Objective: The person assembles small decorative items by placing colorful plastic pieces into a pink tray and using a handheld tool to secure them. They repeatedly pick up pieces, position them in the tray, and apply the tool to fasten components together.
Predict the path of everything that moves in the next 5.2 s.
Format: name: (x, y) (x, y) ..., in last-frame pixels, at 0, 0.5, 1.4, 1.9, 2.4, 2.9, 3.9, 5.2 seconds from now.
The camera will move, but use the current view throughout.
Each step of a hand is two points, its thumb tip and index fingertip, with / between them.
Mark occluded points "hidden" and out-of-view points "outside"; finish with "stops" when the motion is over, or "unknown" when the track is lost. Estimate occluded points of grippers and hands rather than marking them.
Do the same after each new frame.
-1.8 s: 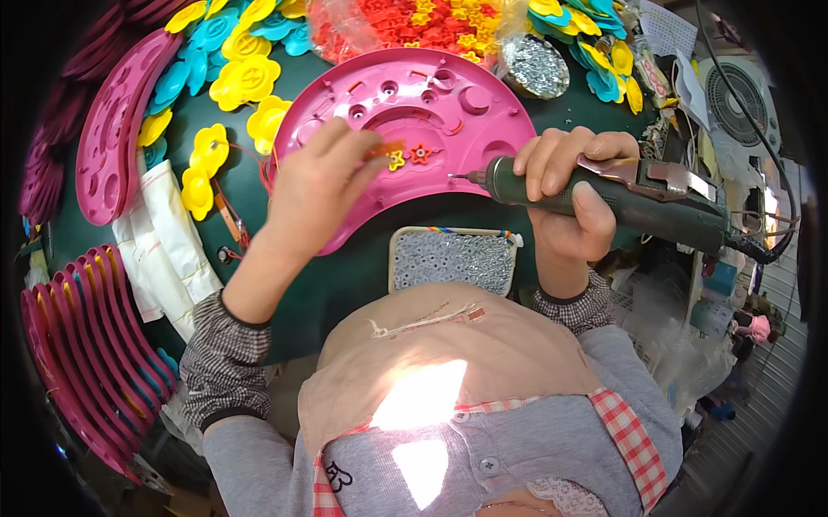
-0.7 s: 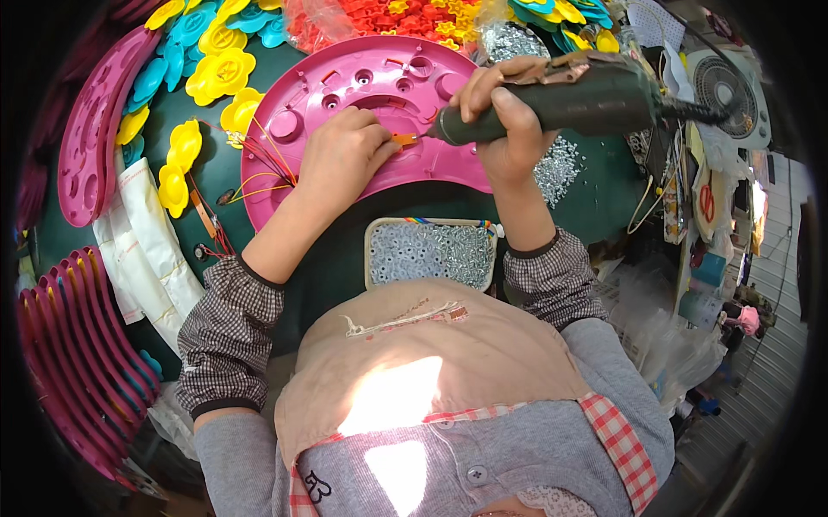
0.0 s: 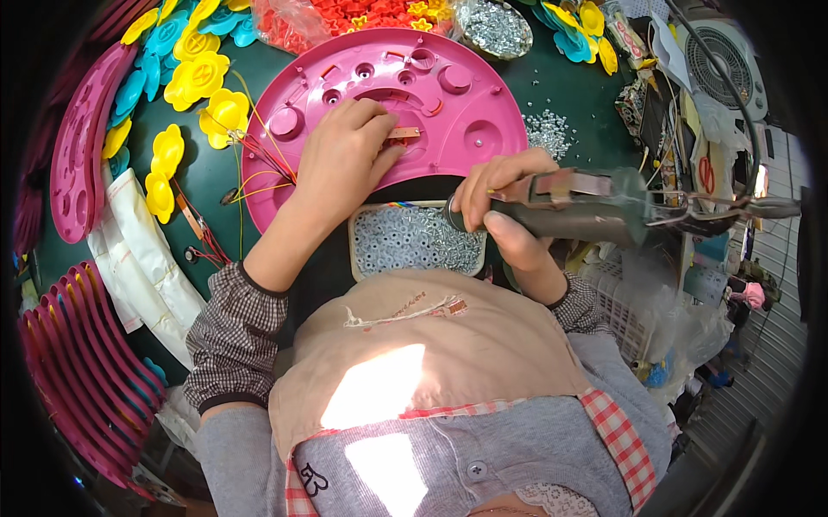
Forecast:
dark green electric screwdriver: (554, 213) (607, 219) (540, 123) (533, 109) (575, 194) (523, 184) (473, 91) (651, 87)
left hand: (399, 144)/(394, 126) (427, 221)/(424, 207) (358, 157)/(349, 151) (363, 165)/(355, 160) (401, 231)/(398, 215) (387, 225)/(376, 211) (209, 164)/(211, 139) (418, 71)/(428, 56)
right hand: (477, 219)/(499, 178) (609, 255)/(610, 187) (449, 114)/(465, 64) (465, 104)/(465, 52) (579, 247)/(570, 160) (537, 241)/(525, 128) (386, 106)/(396, 63) (630, 56)/(640, 36)

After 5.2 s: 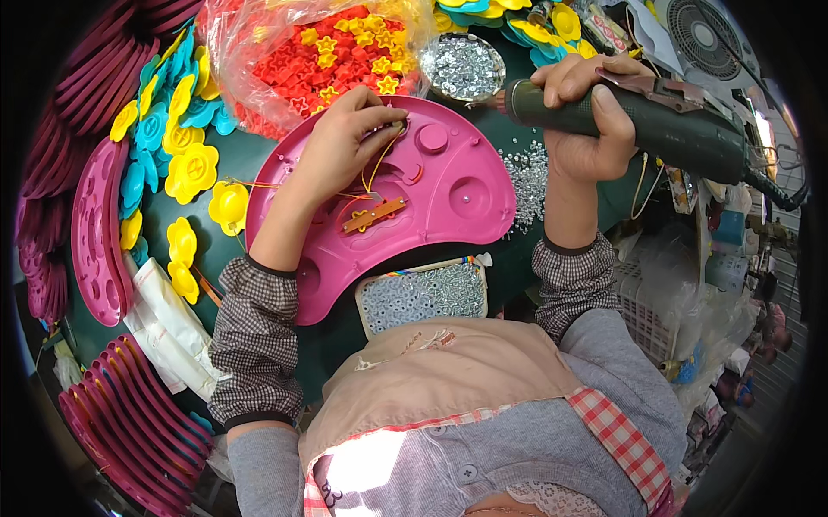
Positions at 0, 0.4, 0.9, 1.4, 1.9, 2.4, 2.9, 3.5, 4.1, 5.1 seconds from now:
dark green electric screwdriver: (627, 121) (613, 137) (593, 166) (603, 192) (551, 121) (620, 126) (603, 127) (601, 69) (616, 47) hidden
left hand: (395, 133)/(403, 115) (394, 133)/(386, 125) (428, 176)/(416, 163) (423, 179)/(405, 161) (410, 175)/(403, 154) (400, 175)/(397, 151) (480, 159)/(484, 145) (488, 146)/(485, 134) (496, 57)/(492, 52) (463, 67)/(446, 61)
right hand: (600, 89)/(608, 59) (595, 133)/(599, 67) (609, 193)/(604, 115) (592, 208)/(606, 127) (483, 102)/(493, 66) (571, 100)/(577, 75) (552, 114)/(563, 93) (559, 44)/(573, 28) (567, 12)/(570, 6) unknown

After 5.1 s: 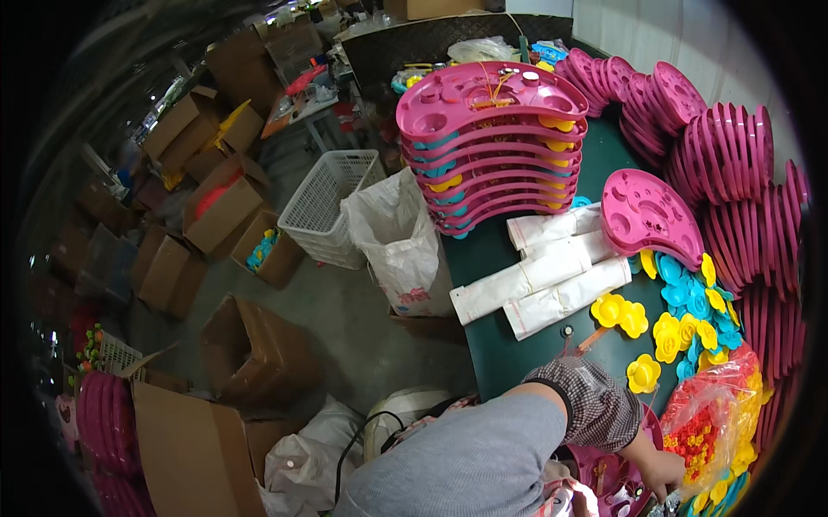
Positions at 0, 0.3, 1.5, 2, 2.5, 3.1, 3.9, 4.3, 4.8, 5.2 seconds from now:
dark green electric screwdriver: hidden hidden outside outside (684, 506) outside stops
left hand: (654, 506)/(659, 496) (652, 506)/(654, 494) (622, 484)/(651, 465) (615, 487)/(631, 473) (625, 471)/(638, 470) (628, 432)/(637, 430) (626, 461)/(630, 457) (588, 436)/(590, 434) (621, 446)/(627, 443) (619, 444)/(621, 440)

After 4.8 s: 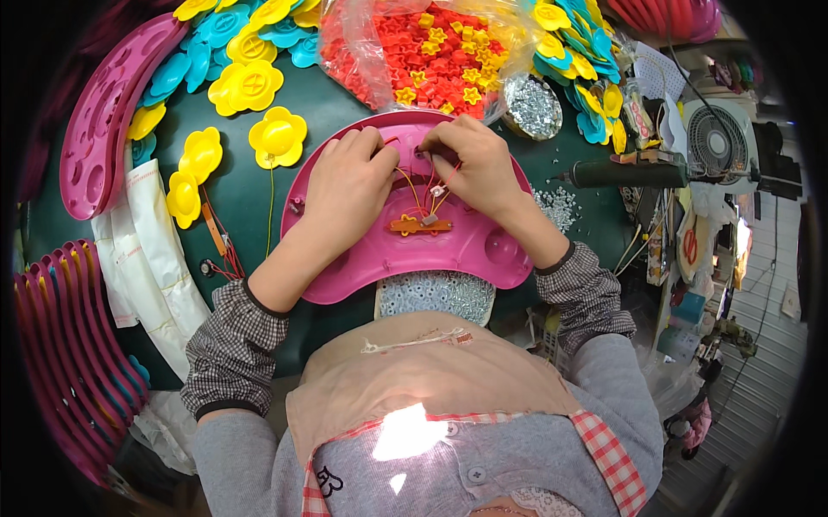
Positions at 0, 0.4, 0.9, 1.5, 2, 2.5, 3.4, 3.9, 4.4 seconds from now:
left hand: (389, 173)/(387, 165) (385, 175)/(380, 171) (382, 189)/(380, 175) (381, 238)/(385, 222) (382, 240)/(384, 225) (363, 272)/(365, 263) unknown
right hand: (435, 158)/(430, 149) (433, 158)/(428, 152) (427, 172)/(406, 151) (461, 177)/(463, 162) (477, 201)/(457, 181) (595, 230)/(591, 181) (481, 123)/(476, 106) (420, 153)/(412, 133) (319, 142)/(291, 124)

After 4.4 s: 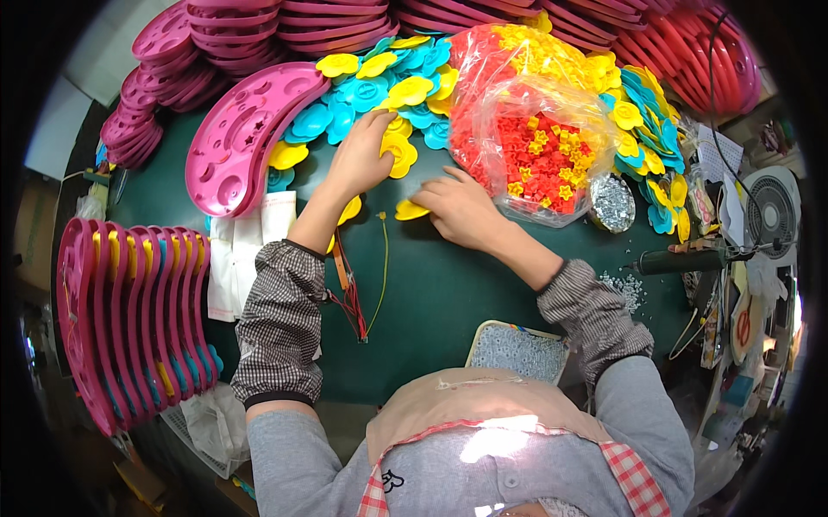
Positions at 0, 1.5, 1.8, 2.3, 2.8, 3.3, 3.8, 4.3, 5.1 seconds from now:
pink crescent plastic tray: (243, 129) (243, 129) (243, 129) (238, 129) (243, 135) (496, 218) (488, 237) (489, 253) (506, 255)
yellow plastic flower: (413, 208) (543, 275) (540, 275) (547, 279) (551, 281) hidden hidden hidden hidden
left hand: (388, 149)/(392, 114) (375, 117)/(386, 105) (434, 322)/(442, 309) (222, 187)/(218, 195) (169, 216)/(175, 231) (372, 267)/(342, 255) (387, 271)/(365, 239) (402, 292)/(380, 249) (520, 165)/(528, 158)
right hand: (439, 215)/(418, 195) (537, 292)/(538, 262) (537, 293)/(538, 265) (556, 281)/(561, 253) (548, 283)/(551, 255) (572, 262)/(592, 222) (553, 272)/(575, 234) (571, 278)/(584, 238) (560, 187)/(567, 179)

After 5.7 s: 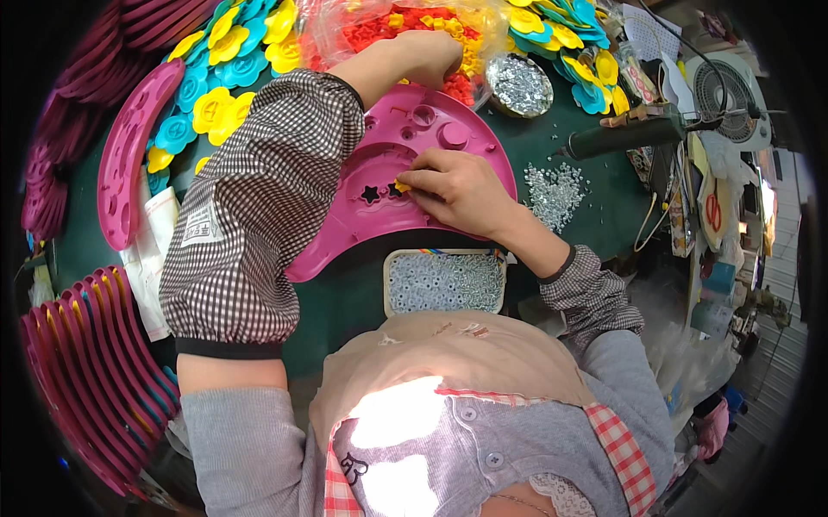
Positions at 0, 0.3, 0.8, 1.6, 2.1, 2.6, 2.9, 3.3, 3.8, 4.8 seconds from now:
small red plastic star: hidden (369, 182) (386, 195) stops
left hand: (431, 85)/(437, 74) (365, 181)/(362, 164) (385, 194)/(374, 184) (401, 241)/(385, 233) (429, 303)/(427, 294) (393, 272)/(394, 263) (394, 239)/(400, 237) (373, 246)/(372, 240) (378, 254)/(372, 248) (397, 232)/(402, 223)
right hand: (413, 195)/(404, 181) (400, 202)/(396, 190) (428, 235)/(421, 185) (459, 241)/(457, 231) (427, 199)/(425, 189) (430, 188)/(429, 169) (417, 247)/(405, 221) (405, 206)/(403, 197) (405, 205)/(403, 197) (589, 142)/(600, 120)

